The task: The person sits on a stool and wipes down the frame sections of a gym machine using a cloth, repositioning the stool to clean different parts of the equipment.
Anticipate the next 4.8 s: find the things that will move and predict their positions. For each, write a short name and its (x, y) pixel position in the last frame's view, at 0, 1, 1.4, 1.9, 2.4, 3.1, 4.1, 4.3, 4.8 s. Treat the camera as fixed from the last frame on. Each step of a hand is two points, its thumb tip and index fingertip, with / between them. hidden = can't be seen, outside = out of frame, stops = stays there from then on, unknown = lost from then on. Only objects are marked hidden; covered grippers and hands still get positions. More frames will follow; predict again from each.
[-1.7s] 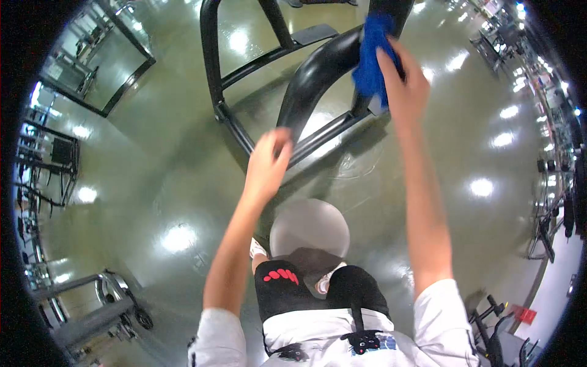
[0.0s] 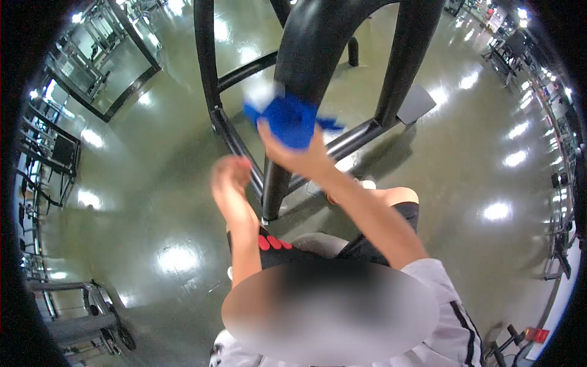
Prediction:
blue cleaning cloth: (292, 120) (344, 70) (310, 127) (293, 164) (373, 126) (339, 141) (327, 153) (328, 155) (323, 159)
left hand: (226, 167)/(235, 157) (347, 58)/outside (345, 66)/(333, 10) (323, 98)/(274, 85) (323, 155)/(311, 145) (321, 181)/(316, 160) (326, 167)/(315, 151) (319, 168)/(313, 152) (312, 170)/(306, 156)
right hand: (284, 131)/(271, 121) (267, 89)/(323, 60) (273, 145)/(306, 124) (289, 175)/(291, 173) (367, 136)/(372, 126) (325, 154)/(327, 149) (320, 180)/(314, 164) (326, 190)/(321, 175) (338, 164)/(342, 159)

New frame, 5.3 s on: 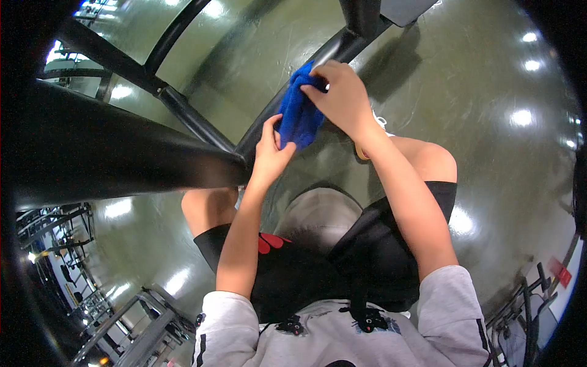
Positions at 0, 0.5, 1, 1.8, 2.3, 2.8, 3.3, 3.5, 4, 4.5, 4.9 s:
blue cleaning cloth: (301, 108) (311, 100) (319, 126) (288, 121) (281, 117) (284, 112) (333, 62) (354, 46) (351, 49) (278, 98) (265, 135)
left hand: (290, 143)/(282, 121) (290, 134)/(284, 125) (327, 164)/(321, 159) (277, 132)/(261, 110) (270, 140)/(252, 123) (278, 126)/(264, 109) (334, 77)/(313, 51) (362, 53)/(337, 29) (358, 42)/(332, 42) (306, 107)/(289, 85) (263, 154)/(251, 131)
right hand: (307, 85)/(312, 73) (328, 62)/(332, 53) (313, 84)/(310, 76) (312, 118)/(310, 110) (283, 127)/(286, 130) (280, 111)/(279, 120) (306, 67)/(322, 61) (316, 59)/(325, 56) (333, 48)/(340, 47) (326, 49)/(312, 53) (310, 71)/(293, 71)

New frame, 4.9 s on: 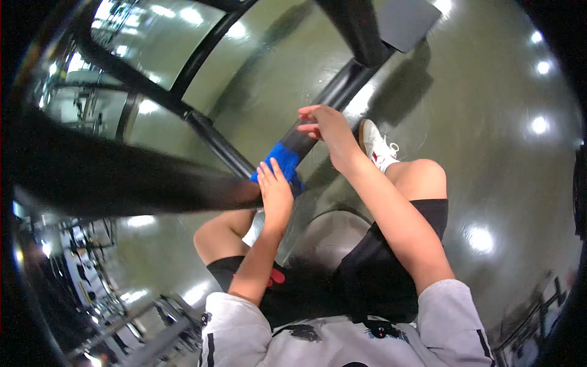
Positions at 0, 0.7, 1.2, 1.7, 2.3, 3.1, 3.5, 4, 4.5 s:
blue cleaning cloth: (282, 164) (260, 240) (263, 210) (193, 225) (262, 195) (265, 197) (259, 185) (256, 192) (187, 184)
left hand: (280, 181)/(269, 160) (252, 227)/(255, 220) (234, 228)/(233, 224) (202, 226)/(192, 216) (269, 189)/(266, 181) (258, 187)/(270, 189) (264, 169)/(255, 169) (251, 172)/(262, 171) (162, 214)/(159, 187)
right hand: (314, 111)/(300, 111) (293, 231)/(282, 202) (306, 193)/(310, 184) (181, 223)/(160, 213) (263, 220)/(244, 213) (262, 219)/(252, 212) (272, 219)/(257, 212) (267, 221)/(251, 213) (239, 197)/(239, 168)

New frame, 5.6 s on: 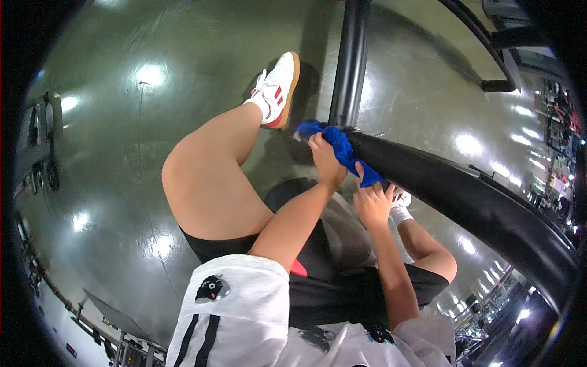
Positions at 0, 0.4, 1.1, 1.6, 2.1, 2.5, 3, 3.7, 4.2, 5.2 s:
blue cleaning cloth: (340, 149) (321, 143) (326, 163) (363, 170) (484, 223) (457, 187) (411, 172) (417, 177) (375, 165) (376, 169)
left hand: (345, 151)/(328, 131) (310, 127)/(309, 124) (314, 138)/(308, 136) (339, 141)/(324, 143) (477, 214)/(478, 171) (452, 222)/(465, 190) (427, 196)/(403, 157) (416, 171)/(384, 150) (355, 136)/(333, 140) (341, 133)/(330, 135)
right hand: (359, 191)/(358, 179) (315, 179)/(326, 159) (338, 187)/(336, 176) (380, 200)/(377, 190) (476, 277)/(469, 278) (494, 243)/(495, 243) (438, 230)/(434, 227) (440, 212)/(449, 204) (396, 199)/(405, 194) (411, 214)/(420, 211)

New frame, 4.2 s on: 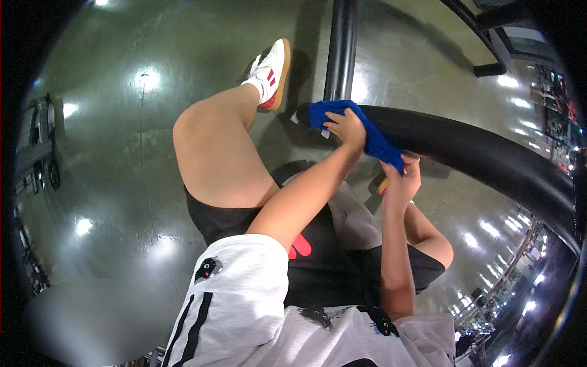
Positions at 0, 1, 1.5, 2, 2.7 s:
blue cleaning cloth: (365, 131) (366, 133) (452, 155) (482, 173) hidden
left hand: (345, 107)/(325, 114) (331, 106)/(321, 111) (426, 121)/(392, 116) (491, 162)/(446, 129) unknown
right hand: (389, 161)/(398, 156) (404, 168)/(413, 164) (512, 225)/(522, 219) (530, 235)/(533, 223) unknown

